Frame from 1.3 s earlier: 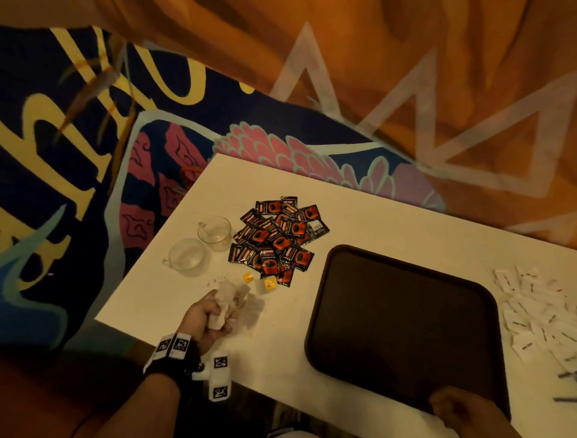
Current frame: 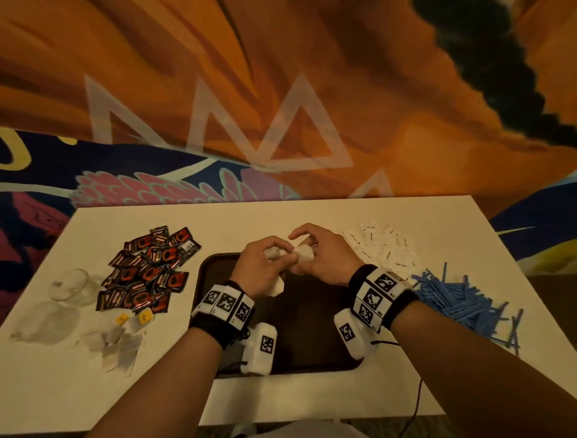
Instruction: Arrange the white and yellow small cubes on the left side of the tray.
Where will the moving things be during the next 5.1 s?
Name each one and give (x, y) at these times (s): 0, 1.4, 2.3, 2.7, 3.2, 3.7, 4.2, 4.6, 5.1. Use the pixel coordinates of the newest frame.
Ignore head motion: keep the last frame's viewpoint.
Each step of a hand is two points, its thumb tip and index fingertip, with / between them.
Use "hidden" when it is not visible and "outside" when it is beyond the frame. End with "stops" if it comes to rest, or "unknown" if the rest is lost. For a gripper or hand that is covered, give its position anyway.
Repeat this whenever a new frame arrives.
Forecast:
bunch of white tea bags: (274, 275) (212, 275) (160, 286) (176, 281) (206, 276) (209, 286) (213, 281) (215, 277) (206, 272)
white tea bag: (304, 251) (234, 260) (218, 262) stops
tea bag with yellow tag: hidden hidden hidden hidden (217, 262) (235, 262) (232, 266) (233, 254) (222, 250)
left hand: (294, 255)/(294, 252) (229, 256)/(228, 256) (171, 273)/(172, 271) (185, 274)/(189, 261) (217, 274)/(221, 256) (218, 260)/(221, 265) (241, 266)/(239, 261) (230, 250)/(228, 250) (215, 244)/(212, 245)
right hand: (290, 270)/(289, 239) (233, 265)/(235, 247) (218, 262)/(223, 261) (214, 262)/(215, 260) (225, 260)/(222, 261) (246, 256)/(241, 245) (244, 253)/(236, 253) (234, 251)/(235, 242) (224, 254)/(225, 254)

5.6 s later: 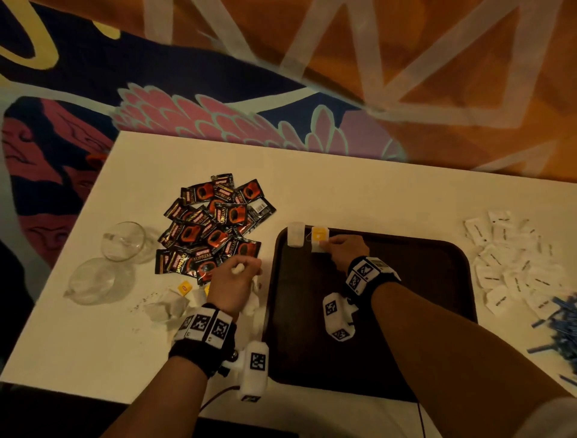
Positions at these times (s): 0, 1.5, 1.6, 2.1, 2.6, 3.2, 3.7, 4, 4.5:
bunch of white tea bags: (247, 287) (320, 291) (324, 293) (318, 305) (319, 303) (275, 287) (233, 300) (232, 302) (275, 295)
white tea bag: hidden hidden hidden (344, 282) (348, 271) (308, 263) (295, 248) stops
left hand: (257, 262)/(261, 265) (323, 248)/(328, 261) (331, 250)/(335, 263) (328, 273)/(334, 276) (345, 269)/(349, 261) (287, 250)/(290, 256) (240, 270)/(246, 275) (238, 270)/(243, 276) (277, 264)/(286, 264)
right hand: (320, 240)/(323, 240) (337, 287)/(338, 276) (334, 286)/(338, 277) (339, 285)/(344, 274) (346, 267)/(356, 248) (309, 269)/(311, 263) (297, 249)/(302, 247) (294, 252)/(300, 248) (288, 271)/(298, 283)

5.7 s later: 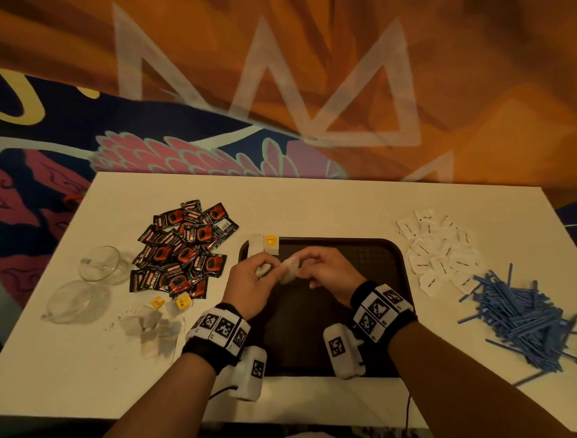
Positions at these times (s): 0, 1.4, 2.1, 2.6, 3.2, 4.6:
bunch of white tea bags: (263, 270) (188, 315) (234, 290) hidden hidden hidden
white tea bag: (289, 269) (255, 270) stops
white tea bag: hidden hidden hidden (285, 273) (273, 272) hidden
left hand: (284, 267)/(282, 271) (194, 297)/(201, 295) (231, 278)/(242, 272) (259, 258)/(272, 269) (267, 257)/(270, 263) (231, 295)/(242, 279)
right hand: (296, 271)/(289, 263) (256, 272)/(263, 274) (244, 287)/(242, 274) (286, 266)/(284, 263) (274, 279)/(277, 277) (245, 301)/(239, 286)

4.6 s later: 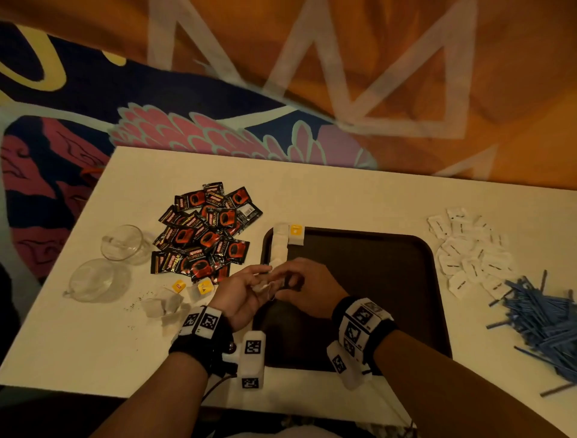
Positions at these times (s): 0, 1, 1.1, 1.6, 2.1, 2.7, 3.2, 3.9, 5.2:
tea bag with yellow tag: (263, 284) (333, 260) (336, 259) (320, 257) (304, 253) (295, 245) stops
bunch of white and yellow tea bags: (163, 303) (163, 303) (163, 303) (163, 303) (163, 303) (163, 303) (163, 303) (187, 307) (203, 289)
left hand: (260, 286)/(271, 269) (325, 255)/(329, 253) (328, 257)/(331, 252) (318, 254)/(319, 251) (247, 272)/(250, 269) (218, 282)/(222, 280) (194, 304)/(198, 308) (184, 315)/(169, 304) (190, 293)/(189, 281)
right hand: (276, 293)/(270, 276) (339, 261)/(340, 243) (336, 258)/(337, 252) (321, 266)/(321, 267) (305, 257)/(306, 257) (301, 246)/(302, 247) (296, 255)/(297, 254) (277, 292)/(279, 291) (243, 295)/(248, 300)

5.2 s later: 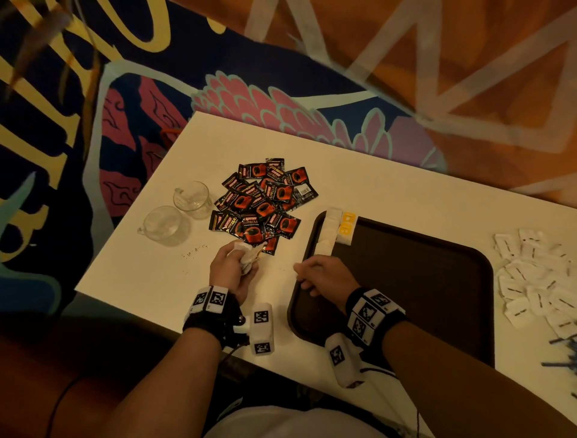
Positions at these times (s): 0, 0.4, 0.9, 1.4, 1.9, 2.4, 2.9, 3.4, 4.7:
bunch of white and yellow tea bags: (249, 255) (271, 253) (332, 238) (376, 196) (403, 187) (412, 248) (404, 205) (333, 215) (323, 245)
tea bag with yellow tag: hidden (312, 244) (379, 232) (419, 219) (458, 218) (485, 237) (465, 239) (372, 226) hidden
left hand: (243, 252)/(244, 241) (273, 234)/(270, 235) (363, 223)/(360, 229) (419, 202)/(419, 204) (457, 196)/(461, 202) (498, 216)/(468, 236) (474, 222)/(467, 214) (358, 209)/(362, 212) (337, 228)/(336, 221)
right hand: (293, 264)/(295, 271) (315, 247)/(315, 245) (381, 230)/(386, 229) (423, 216)/(431, 206) (449, 219)/(450, 224) (479, 236)/(483, 232) (464, 232)/(465, 231) (377, 231)/(379, 231) (341, 224)/(341, 228)

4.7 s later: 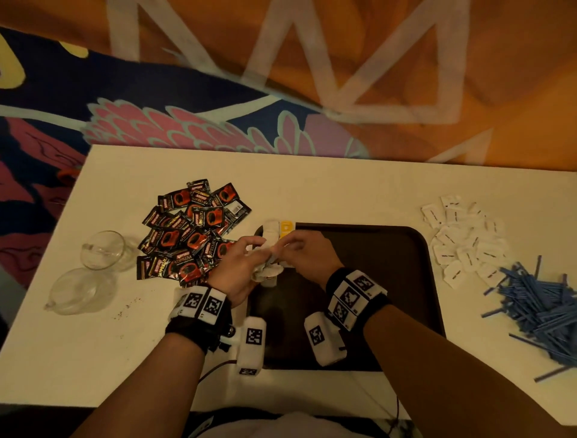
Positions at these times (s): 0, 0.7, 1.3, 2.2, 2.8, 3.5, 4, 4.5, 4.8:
bunch of white and yellow tea bags: (265, 265) hidden hidden (289, 258) (217, 296) (234, 296) (290, 294) (295, 304) (281, 299)
tea bag with yellow tag: hidden (312, 245) (327, 246) (303, 239) (287, 269) stops
tea bag with yellow tag: hidden hidden hidden hidden hidden hidden hidden (301, 285) (309, 253)
left hand: (270, 250)/(268, 241) (286, 245)/(290, 246) (331, 252)/(326, 249) (300, 226)/(302, 228) (223, 270)/(227, 272) (236, 284)/(237, 272) (296, 268)/(299, 268) (299, 250)/(318, 271) (278, 245)/(301, 270)
right hand: (272, 246)/(275, 248) (321, 237)/(321, 232) (334, 247)/(328, 234) (307, 250)/(310, 247) (292, 272)/(293, 271) (298, 277)/(300, 276) (299, 289)/(294, 276) (308, 280)/(303, 276) (320, 255)/(318, 254)

